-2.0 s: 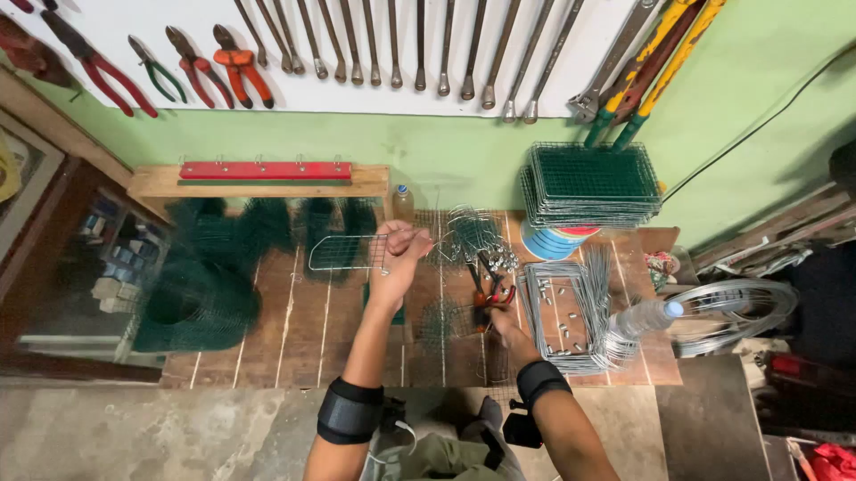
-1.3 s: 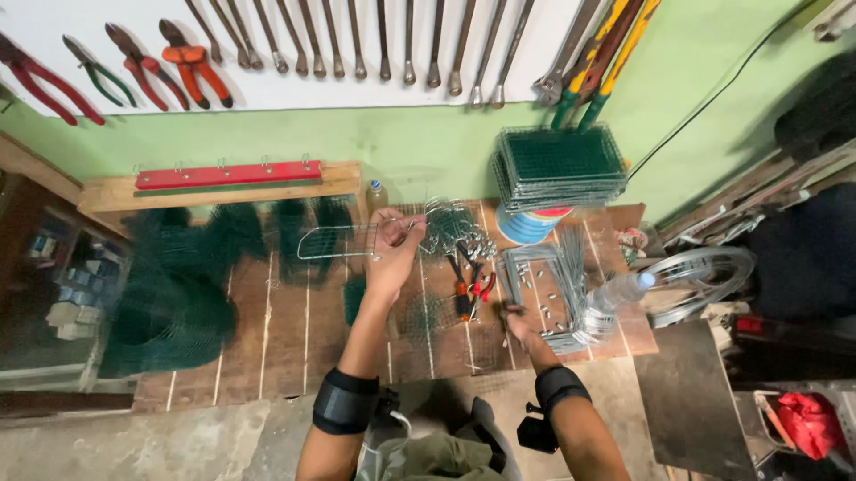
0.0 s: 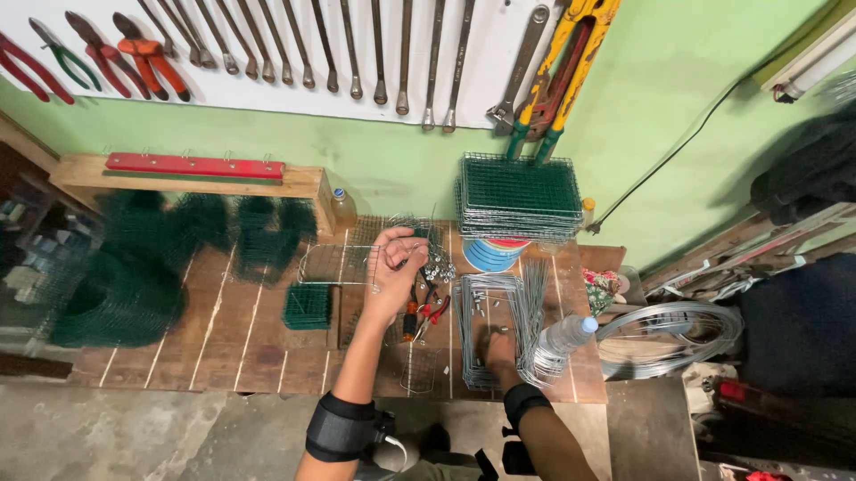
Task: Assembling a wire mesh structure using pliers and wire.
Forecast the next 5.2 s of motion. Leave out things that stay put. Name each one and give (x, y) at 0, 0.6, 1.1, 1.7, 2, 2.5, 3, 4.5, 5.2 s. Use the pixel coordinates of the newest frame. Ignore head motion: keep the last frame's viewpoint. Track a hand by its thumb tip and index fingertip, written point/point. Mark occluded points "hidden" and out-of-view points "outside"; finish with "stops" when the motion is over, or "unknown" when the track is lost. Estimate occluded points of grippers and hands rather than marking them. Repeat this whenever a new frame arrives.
wire mesh panel with wire frame: (337, 265) (337, 262) (323, 268) (280, 271) (271, 269) (245, 299) (262, 293) (232, 306) (252, 302)
small metal coil spring: hidden (490, 277) (454, 199) (392, 194) (347, 212) (299, 206) (272, 200) (236, 211) (266, 199)
orange and black handled screwdriver: (411, 315) (411, 315) (411, 315) (411, 315) (411, 315) (411, 315) (411, 315) (421, 303) (395, 269)
left hand: (422, 251)/(412, 232) (427, 245)/(415, 227) (409, 243)/(399, 224) (356, 239)/(354, 225) (339, 230)/(332, 206) (273, 200)/(284, 181) (270, 204)/(285, 190) (231, 209)/(229, 216) (254, 211)/(272, 195)
right hand: (491, 343)/(494, 341) (487, 280)/(491, 274) (464, 204)/(459, 188) (401, 198)/(399, 188) (369, 194)/(367, 175) (320, 183)/(319, 168) (273, 186)/(270, 169) (416, 316)/(428, 304) (405, 273)/(400, 254)

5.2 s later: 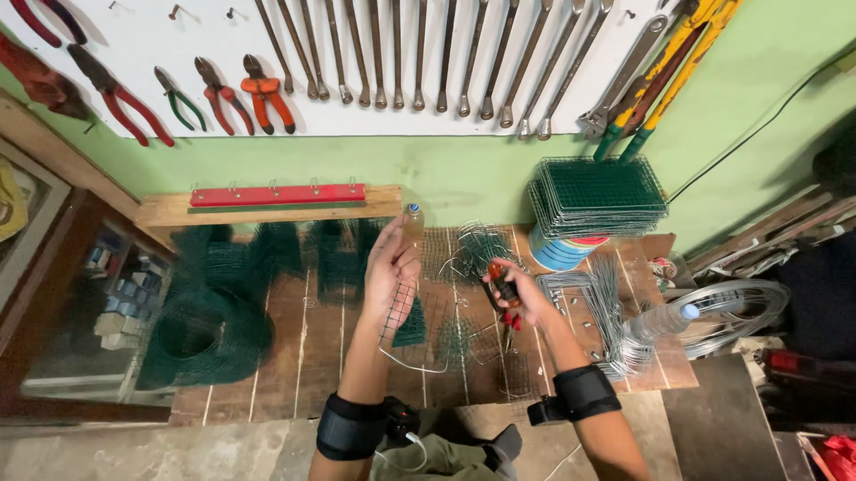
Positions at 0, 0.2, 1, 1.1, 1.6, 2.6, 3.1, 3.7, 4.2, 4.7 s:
wire mesh panel with wire frame: (405, 325) (409, 332) (418, 354) (423, 355) (466, 360) (505, 373) (512, 369) (508, 368) (518, 360) (518, 365)
small metal coil spring: (404, 220) (407, 221) (418, 224) (426, 222) (458, 227) (500, 232) (500, 235) (493, 235) (487, 240) (486, 244)
orange and black handled screwdriver: (498, 275) (496, 262) (502, 269) (509, 268) (552, 267) (609, 275) (610, 278) (603, 275) (591, 271) (589, 286)
left hand: (396, 234)/(407, 216) (401, 233)/(410, 219) (410, 244)/(421, 226) (417, 244)/(428, 225) (453, 249)/(461, 231) (495, 257)/(502, 237) (495, 259)/(498, 235) (487, 257)/(493, 238) (482, 253)/(488, 241) (479, 257)/(485, 249)
right hand: (507, 278)/(494, 260) (509, 263)/(489, 244) (512, 277)/(493, 253) (519, 276)/(500, 252) (554, 272)/(528, 251) (599, 268)/(554, 252) (597, 266)/(555, 252) (589, 266)/(548, 250) (571, 277)/(548, 247) (576, 290)/(541, 263)

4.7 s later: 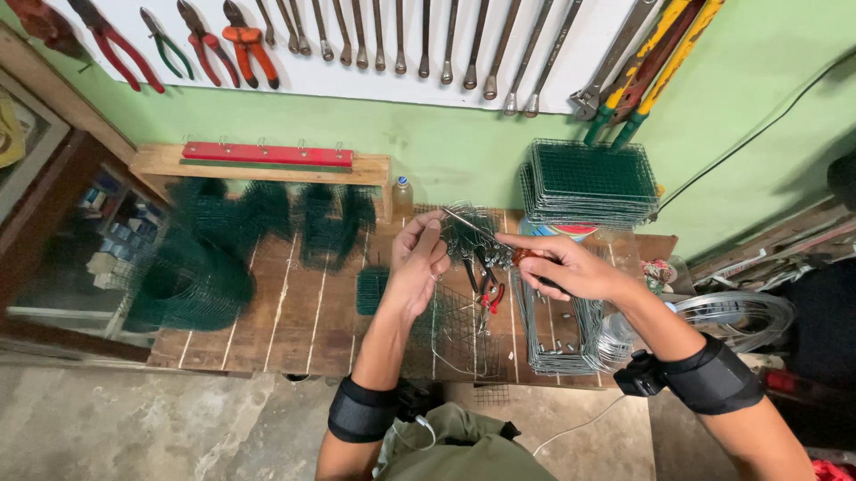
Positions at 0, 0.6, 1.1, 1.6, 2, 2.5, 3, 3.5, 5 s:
wire mesh panel with wire frame: (460, 334) (472, 325) (475, 331) (483, 328) (480, 334) (485, 323) (489, 329) (486, 324) (475, 327)
orange and black handled screwdriver: (523, 257) (527, 245) (523, 264) (529, 250) (529, 268) (528, 257) (529, 265) (513, 263) (512, 291)
left hand: (435, 223)/(443, 216) (441, 220)/(447, 220) (445, 222)/(451, 220) (450, 225)/(456, 223) (455, 225)/(461, 226) (451, 226)/(459, 221) (450, 233)/(460, 221) (442, 232)/(455, 221) (442, 241)/(432, 237)
right hand: (523, 265)/(494, 235) (523, 261)/(496, 236) (522, 272)/(495, 239) (525, 263)/(503, 238) (530, 279)/(504, 240) (522, 268)/(508, 242) (526, 281)/(502, 248) (509, 273)/(496, 239) (510, 295)/(491, 259)

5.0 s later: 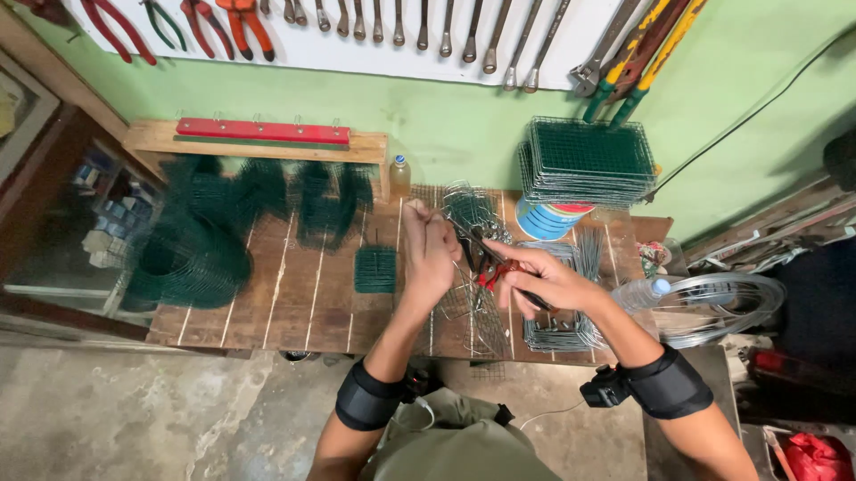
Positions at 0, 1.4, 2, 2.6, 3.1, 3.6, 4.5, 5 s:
wire mesh panel with wire frame: (471, 307) (473, 289) (483, 289) (472, 294) (472, 289) (487, 273) (458, 271) (457, 278)
small metal coil spring: hidden hidden hidden (478, 217) (479, 216) (474, 208) (431, 170) (427, 179)
orange and black handled screwdriver: (508, 271) (496, 267) (499, 254) (509, 244) (491, 234) (478, 233) (409, 265) (409, 265)
left hand: (438, 221)/(428, 216) (417, 212)/(421, 207) (430, 212)/(430, 209) (473, 215)/(480, 206) (471, 217)/(476, 209) (463, 209)/(467, 199) (429, 176)/(425, 164) (421, 185)/(420, 176)
right hand: (507, 275)/(487, 240) (487, 273)/(478, 243) (499, 266)/(486, 235) (496, 257)/(496, 238) (484, 239)/(486, 223) (470, 240)/(471, 226) (473, 289)/(486, 261) (471, 273)/(489, 269)

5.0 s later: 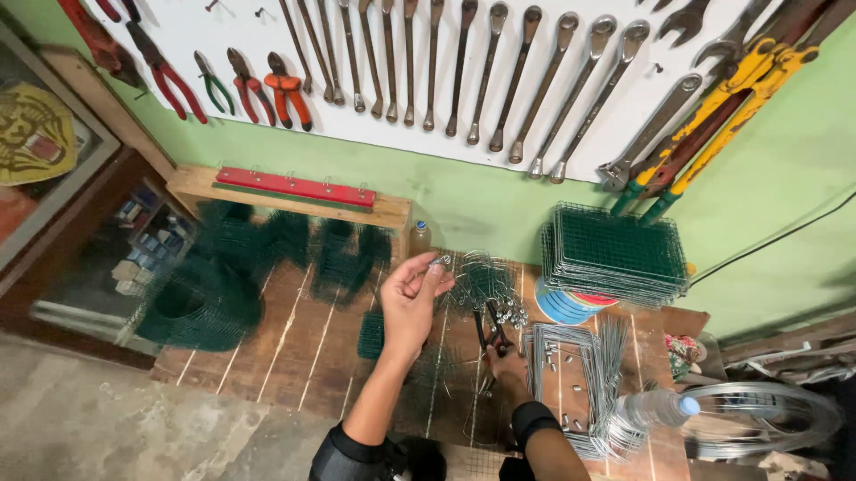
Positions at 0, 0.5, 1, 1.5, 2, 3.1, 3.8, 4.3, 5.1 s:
wire mesh panel with wire frame: (461, 367) (445, 368) (414, 364) (385, 341) (387, 348) (430, 343) (430, 354) (429, 361) (435, 376)
small metal coil spring: (444, 262) (428, 262) (399, 245) (383, 239) (388, 247) (407, 267) (406, 272) (407, 277) (410, 290)
red-handled pliers: (491, 361) (491, 361) (479, 366) (470, 297) (397, 286) (264, 294) (196, 309) (186, 316) (119, 316)
left hand: (436, 268)/(438, 256) (419, 268)/(424, 257) (390, 252)/(397, 241) (370, 245)/(379, 234) (377, 252)/(385, 241) (395, 270)/(409, 260) (394, 277)/(407, 264) (394, 282)/(409, 268) (399, 297)/(412, 285)
right hand: (487, 343)/(507, 340) (502, 337)/(522, 345) (501, 361)/(509, 354) (534, 315)/(538, 309) (509, 324)/(516, 285) (427, 296)/(443, 285) (423, 295)/(439, 283) (421, 298)/(435, 284) (417, 298)/(436, 289)

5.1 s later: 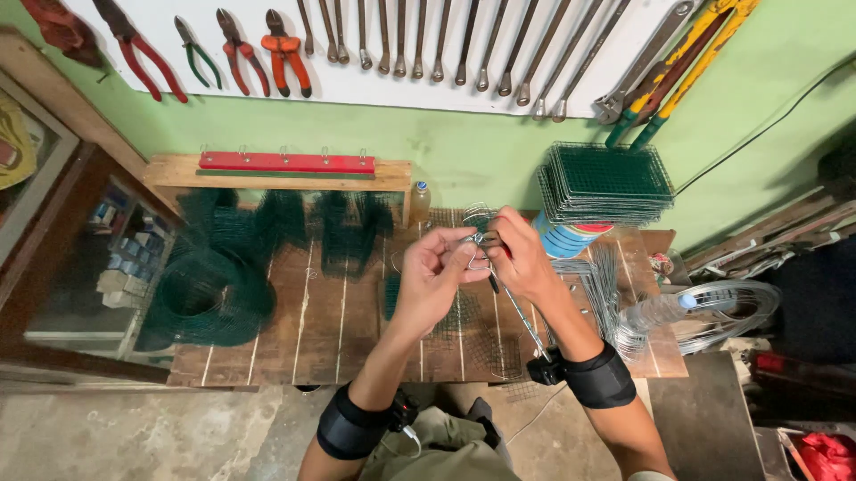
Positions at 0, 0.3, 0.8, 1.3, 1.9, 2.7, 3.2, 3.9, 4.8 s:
wire mesh panel with wire frame: (519, 311) (524, 310) (541, 312) (538, 310) (566, 311) (575, 308) (571, 317) (557, 315) (550, 284)
small metal coil spring: (476, 238) (483, 242) (482, 245) (488, 246) (488, 245) (488, 253) (496, 256) (490, 261) (479, 259)
red-handled pliers: (496, 242) (501, 243) (509, 244) (516, 240) (511, 229) (509, 249) (516, 250) (497, 246) (483, 243)
left hand: (469, 246)/(476, 233) (478, 251)/(483, 237) (480, 255)/(483, 241) (485, 258)/(487, 243) (486, 257)/(488, 240) (490, 267)/(488, 252) (498, 271)/(496, 255) (490, 272)/(493, 257) (488, 268)/(481, 254)
right hand: (483, 245)/(492, 235) (492, 247)/(494, 231) (495, 252)/(511, 243) (493, 245)/(517, 234) (496, 244)/(503, 212) (482, 261)/(500, 242) (485, 252)/(505, 243) (469, 250)/(482, 243) (467, 239)/(480, 229)

